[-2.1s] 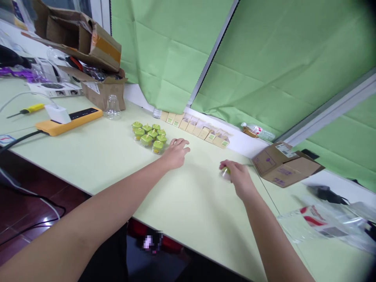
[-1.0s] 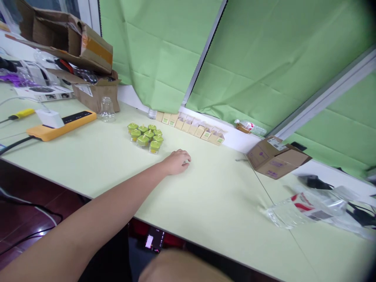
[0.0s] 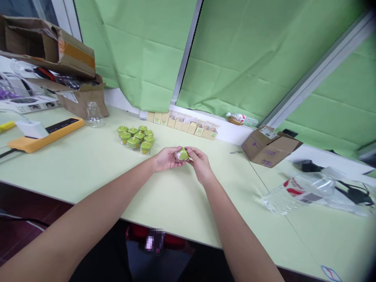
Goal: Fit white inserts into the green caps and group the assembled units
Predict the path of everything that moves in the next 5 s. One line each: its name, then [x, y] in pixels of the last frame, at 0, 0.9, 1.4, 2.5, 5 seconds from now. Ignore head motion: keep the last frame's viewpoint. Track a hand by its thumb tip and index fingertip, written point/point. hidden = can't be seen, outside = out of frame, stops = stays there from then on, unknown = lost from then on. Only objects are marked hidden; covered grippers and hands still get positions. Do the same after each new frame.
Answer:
green cap: [183, 154] [196, 151] [191, 152] [183, 160] [184, 160]
white insert: [179, 155] [191, 154] [187, 156] [189, 163] [189, 161]
small clear plastic cup: [177, 157] [180, 158] [178, 156] hidden [173, 150]
left hand: [183, 147]/[188, 153] [188, 164]/[185, 155] [182, 158]/[189, 147] [183, 163]/[197, 154] [191, 167]/[192, 158]
right hand: [188, 149]/[186, 148] [201, 145]/[199, 150] [187, 151]/[188, 152] [187, 158]/[185, 158] unknown

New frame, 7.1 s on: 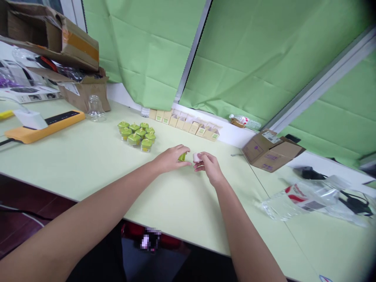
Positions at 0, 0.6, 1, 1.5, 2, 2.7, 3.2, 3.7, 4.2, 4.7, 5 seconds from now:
left hand: [190, 164]/[191, 154] [195, 163]/[192, 153] [193, 161]/[188, 153] [188, 166]/[192, 157] [190, 165]/[194, 155] [193, 163]/[193, 153] [190, 157]/[187, 147] [191, 160]/[188, 150] [192, 162]/[189, 151] [193, 164]/[192, 156] [189, 163]/[194, 155]
right hand: [197, 154]/[196, 159] [191, 163]/[193, 157] [192, 161]/[192, 158] [187, 160]/[185, 160] [190, 159]/[190, 159] [192, 157]/[191, 159] [200, 153]/[200, 155] [202, 154]/[200, 151] [199, 151]/[200, 151] [190, 156]/[191, 156] [190, 157]/[189, 156]

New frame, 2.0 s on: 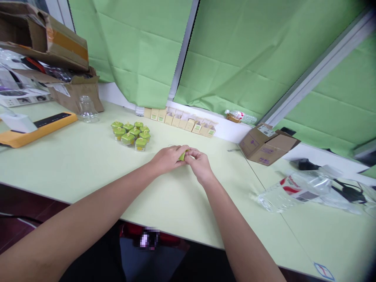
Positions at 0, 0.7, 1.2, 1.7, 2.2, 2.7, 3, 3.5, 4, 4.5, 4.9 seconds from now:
green cap: [183, 156] [183, 154] [177, 149] [179, 151] [180, 151] [181, 154] [180, 154] [184, 154] [183, 152] [183, 153] [183, 155]
left hand: [185, 162]/[189, 152] [188, 160]/[188, 150] [185, 154]/[181, 144] [185, 158]/[183, 147] [186, 158]/[184, 148] [187, 161]/[186, 153] [184, 160]/[188, 152] [184, 159]/[192, 148] stops
right hand: [185, 156]/[184, 157] [186, 154]/[186, 156] [194, 149]/[194, 151] [196, 150]/[195, 147] [193, 147]/[194, 148] [184, 153]/[186, 153] [185, 154]/[183, 153] [187, 151]/[189, 153] [186, 153]/[185, 152] [186, 154]/[181, 153] [187, 154]/[183, 157]

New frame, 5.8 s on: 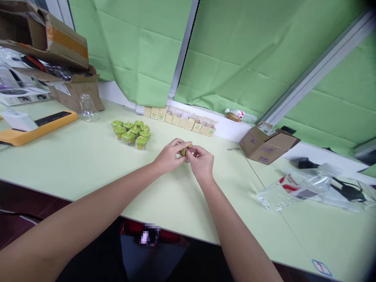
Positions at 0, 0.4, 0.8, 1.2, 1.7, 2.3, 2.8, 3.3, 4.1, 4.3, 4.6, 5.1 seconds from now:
green cap: [185, 151] [188, 148] [189, 151] [190, 150] [189, 153] [191, 151] [190, 150] [188, 147] [176, 141] [176, 141] [178, 144] [179, 145]
left hand: [186, 155]/[193, 144] [189, 154]/[195, 141] [188, 157]/[196, 144] [189, 156]/[197, 144] [189, 157]/[197, 146] [189, 158]/[198, 143] [189, 149]/[190, 150] [189, 146]/[191, 146] [176, 136]/[176, 139] [176, 135]/[176, 139] [178, 138]/[178, 141] [180, 139]/[180, 143]

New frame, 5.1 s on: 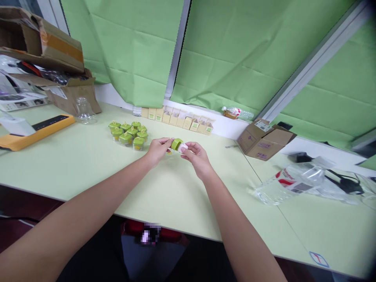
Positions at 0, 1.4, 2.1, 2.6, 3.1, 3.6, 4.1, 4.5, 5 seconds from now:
green cap: [176, 144] [175, 144] [175, 144] [175, 146] [174, 146] [178, 148] [177, 147] [176, 145] [179, 154]
white insert: [183, 147] [181, 144] [179, 145] [180, 146] [178, 147] [181, 151] [180, 150] [179, 147] [183, 157]
left hand: [176, 138]/[177, 142] [176, 139]/[177, 141] [176, 140]/[177, 142] [177, 144]/[179, 144] [176, 145]/[178, 144] [178, 142]/[178, 147] [179, 144]/[179, 146] [177, 146]/[179, 146] [182, 148]/[180, 152]
right hand: [182, 149]/[186, 146] [181, 147]/[184, 143] [180, 149]/[181, 141] [179, 152]/[179, 143] [179, 152]/[178, 143] [179, 148]/[182, 144] [183, 150]/[181, 144] [183, 150]/[181, 145] [181, 149]/[180, 151]

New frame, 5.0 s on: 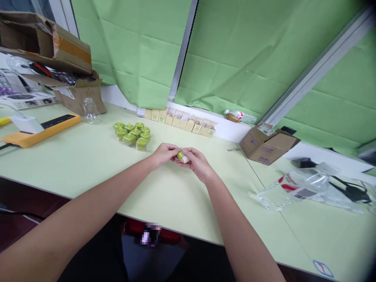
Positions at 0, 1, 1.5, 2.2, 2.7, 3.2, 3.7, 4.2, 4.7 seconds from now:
green cap: [181, 156] [192, 157] [189, 154] [182, 155] stops
white insert: [185, 159] [192, 161] [188, 159] hidden hidden hidden hidden hidden hidden
left hand: [184, 150]/[182, 154] [179, 162]/[181, 152] [182, 168]/[185, 157] [182, 169]/[182, 159] [183, 167]/[183, 160] [185, 162]/[187, 155] stops
right hand: [184, 150]/[182, 152] [192, 149]/[194, 152] [192, 147]/[190, 150] [185, 150]/[184, 152] [182, 154]/[181, 156] stops

